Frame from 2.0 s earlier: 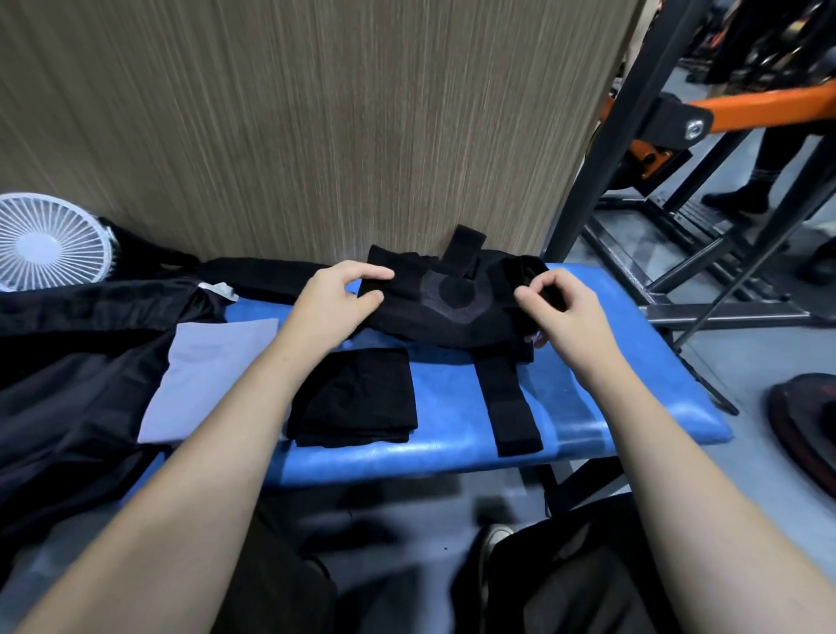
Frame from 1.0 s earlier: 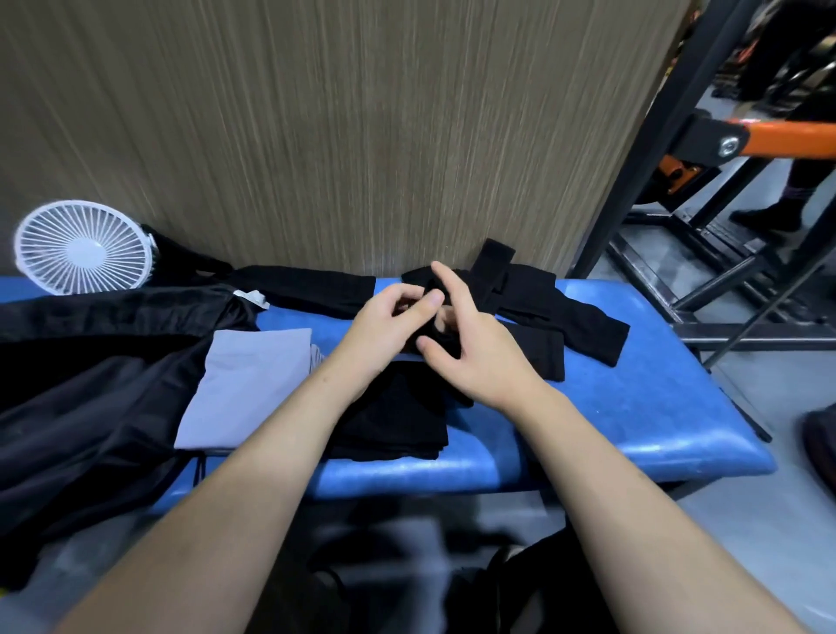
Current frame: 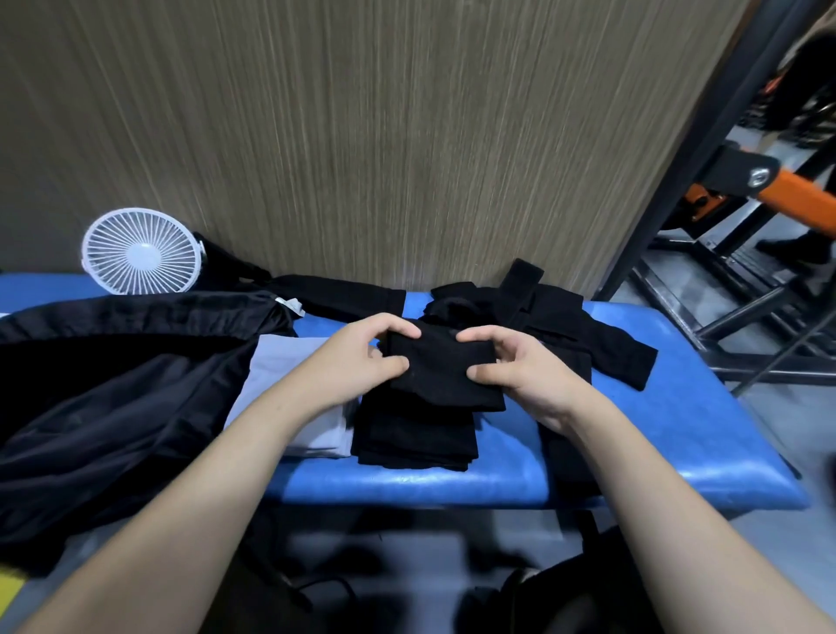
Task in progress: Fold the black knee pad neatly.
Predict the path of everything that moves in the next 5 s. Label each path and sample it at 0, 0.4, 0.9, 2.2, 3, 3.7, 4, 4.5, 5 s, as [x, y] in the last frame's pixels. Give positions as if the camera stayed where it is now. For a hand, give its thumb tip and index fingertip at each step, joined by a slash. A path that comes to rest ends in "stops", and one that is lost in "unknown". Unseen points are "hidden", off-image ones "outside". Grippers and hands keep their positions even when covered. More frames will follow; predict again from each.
black knee pad with gray ring: [441, 370] [431, 404] [428, 409] [414, 422] stops
black knee pad with gray ring: [477, 314] [477, 314] [477, 314] [478, 323] [521, 327] [513, 375] [502, 340] [529, 333] [532, 346]
left hand: [404, 362]/[420, 339] [406, 387]/[418, 365] [393, 379]/[412, 368] [457, 298]/[448, 291] [477, 266]/[465, 244] [466, 313]/[483, 293] [441, 296]/[450, 276] [463, 315]/[464, 302] [493, 335]/[501, 313]
right hand: [470, 377]/[458, 344] [454, 421]/[443, 375] [461, 421]/[465, 394] [480, 318]/[487, 308] [536, 323]/[534, 293] [552, 415]/[524, 387] [582, 362]/[572, 348] [619, 345]/[600, 337] [558, 333]/[556, 303]

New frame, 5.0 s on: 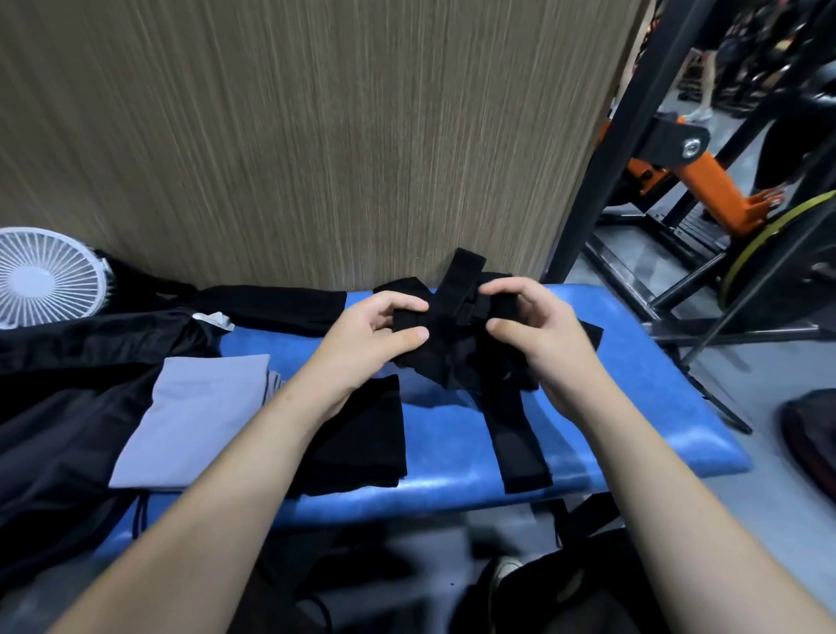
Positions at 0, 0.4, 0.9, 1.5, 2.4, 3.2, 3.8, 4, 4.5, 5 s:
black knee pad with gray ring: [457, 342] [425, 345] [391, 334] [352, 367] [350, 369] [345, 416] [351, 429] stops
left hand: [423, 334]/[430, 309] [423, 310]/[420, 303] [365, 322]/[373, 303] [324, 344]/[353, 311] [323, 360]/[332, 342] [326, 386]/[330, 343] [321, 449]/[339, 363] [330, 450]/[345, 365] [341, 428]/[344, 361] [482, 342]/[479, 324]
right hand: [489, 325]/[483, 293] [426, 330]/[429, 277] [432, 320]/[428, 310] [397, 348]/[391, 359] [390, 353]/[378, 297] [380, 388]/[379, 343] [340, 471]/[353, 376] [344, 467]/[353, 380] [347, 439]/[349, 369] [514, 362]/[505, 347]

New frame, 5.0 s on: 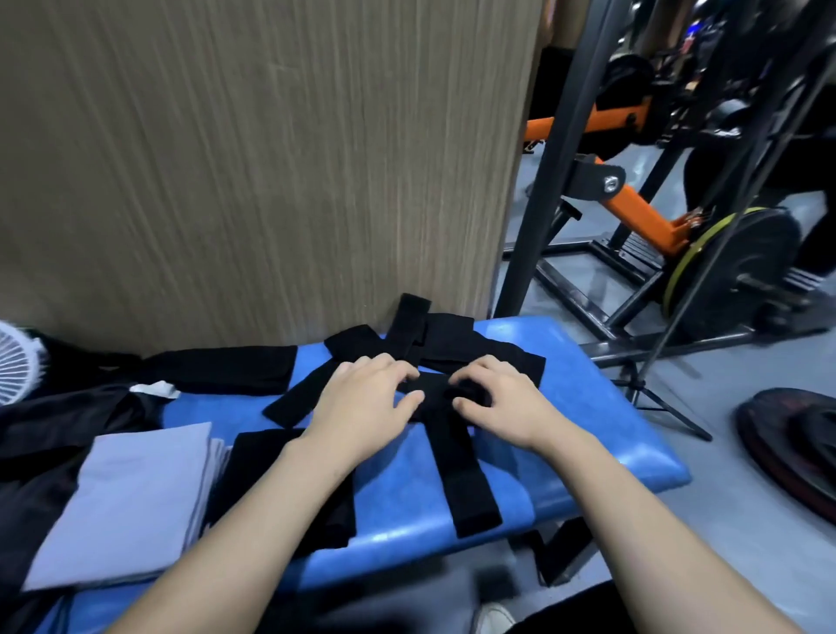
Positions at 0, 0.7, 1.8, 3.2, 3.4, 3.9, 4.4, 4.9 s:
black knee pad with gray ring: [486, 353] [509, 362] [475, 365] [370, 400] [345, 422] [278, 476] [277, 496] [277, 496]
left hand: [422, 386]/[420, 368] [492, 382]/[494, 350] [409, 345]/[401, 318] [345, 384]/[349, 360] [313, 403]/[317, 381] [245, 463]/[250, 422] [242, 449]/[256, 405] [275, 485]/[267, 455]
right hand: [456, 402]/[450, 387] [538, 371]/[529, 374] [552, 344]/[545, 361] [414, 392]/[416, 359] [383, 414]/[372, 382] [320, 452]/[310, 435] [301, 448]/[317, 407] [275, 495]/[295, 427]

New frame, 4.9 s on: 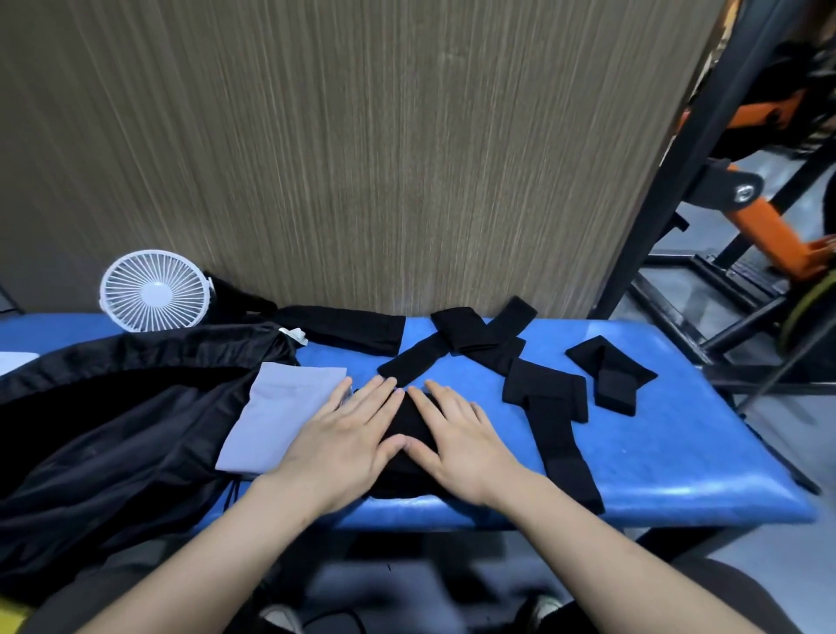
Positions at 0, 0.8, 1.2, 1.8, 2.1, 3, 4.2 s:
black knee pad with gray ring: [340, 328] [360, 330] [360, 322] [441, 306] [466, 364] [439, 421] [409, 445]
left hand: [402, 430]/[385, 406] [333, 333]/[337, 313] [325, 303]/[332, 300] [380, 266]/[362, 274] [378, 342]/[363, 316] [394, 404]/[391, 375] [403, 431]/[411, 379]
right hand: [406, 438]/[412, 386] [391, 351]/[388, 331] [394, 320]/[391, 318] [533, 265]/[535, 262] [566, 338]/[563, 305] [489, 377]/[480, 356] [389, 490]/[405, 396]

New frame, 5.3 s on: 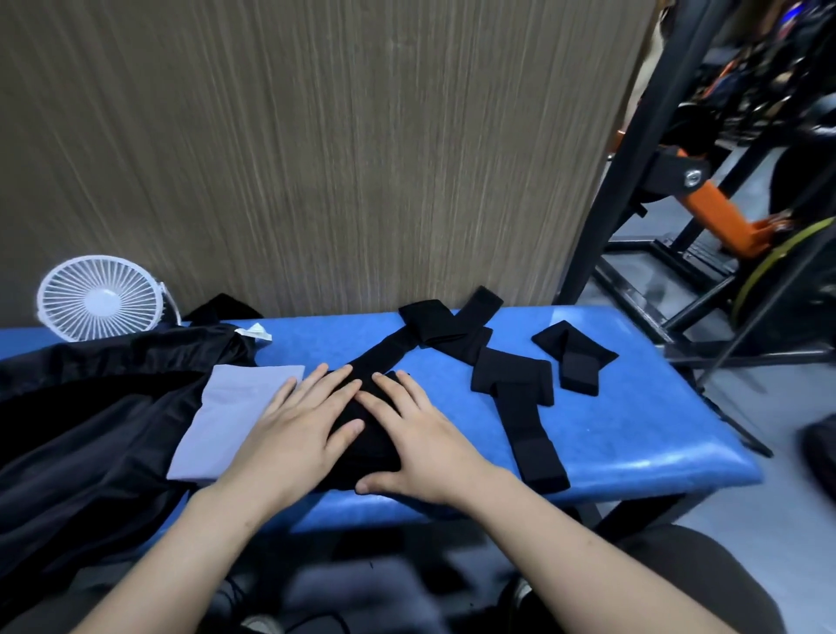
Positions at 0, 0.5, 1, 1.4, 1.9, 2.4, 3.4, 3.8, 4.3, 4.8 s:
black wrist wrap with strap: [517, 401] [517, 401] [517, 401] [544, 410] [550, 415] [545, 416] [522, 406] [544, 409] [533, 411] [533, 411]
left hand: [355, 420]/[360, 369] [362, 399]/[365, 367] [441, 375]/[452, 367] [510, 381]/[519, 365] [515, 405]/[510, 390] [525, 416]/[494, 383] [469, 390]/[484, 347] [543, 417]/[528, 384] [508, 399]/[492, 372] [506, 408]/[485, 375]
right hand: [356, 484]/[361, 383] [365, 481]/[368, 380] [473, 425]/[468, 403] [524, 455]/[518, 392] [554, 446]/[577, 446] [576, 432]/[569, 399] [548, 428]/[548, 399] [555, 432]/[555, 399] [565, 433]/[573, 393] [573, 426]/[589, 391]

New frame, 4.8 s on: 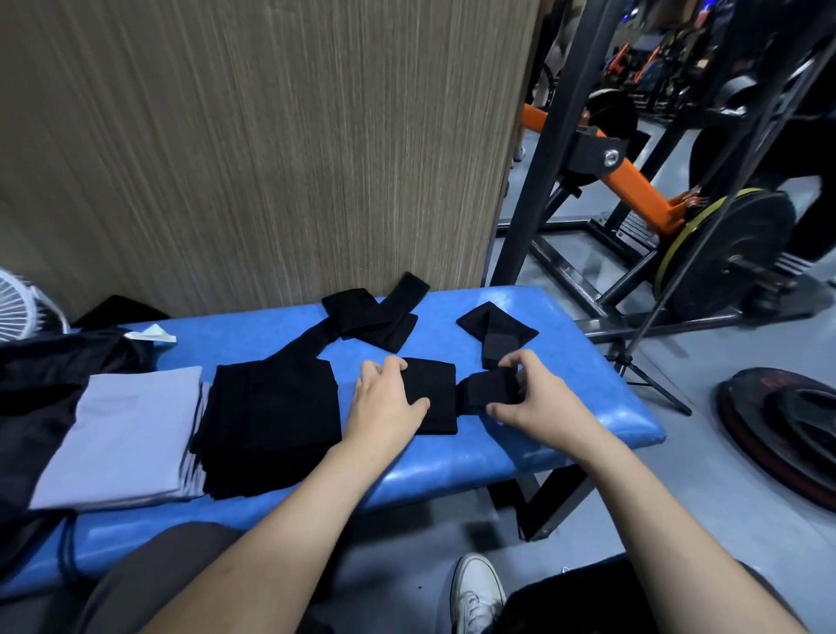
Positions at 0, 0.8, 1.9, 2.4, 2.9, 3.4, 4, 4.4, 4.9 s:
black wrist wrap with strap: [444, 396] [433, 401] [441, 391] [405, 381] [351, 390] [363, 405] stops
black wrist wrap with strap: [496, 331] [496, 331] [486, 324] [485, 331] [486, 350] [476, 422] [481, 419] [481, 422] [444, 386]
left hand: [425, 394]/[404, 362] [419, 393]/[416, 374] [435, 374]/[431, 356] [456, 400]/[448, 392] [430, 395]/[416, 387] [459, 388]/[449, 361] [471, 423]/[464, 380] [461, 413]/[466, 386] [416, 372]/[419, 365]
right hand: [488, 406]/[503, 370] [447, 411]/[438, 371] [463, 343]/[493, 313] [485, 346]/[495, 322] [492, 372]/[489, 344] [492, 429]/[477, 413] [486, 420]/[463, 390] [487, 424]/[471, 398] [502, 414]/[495, 391]

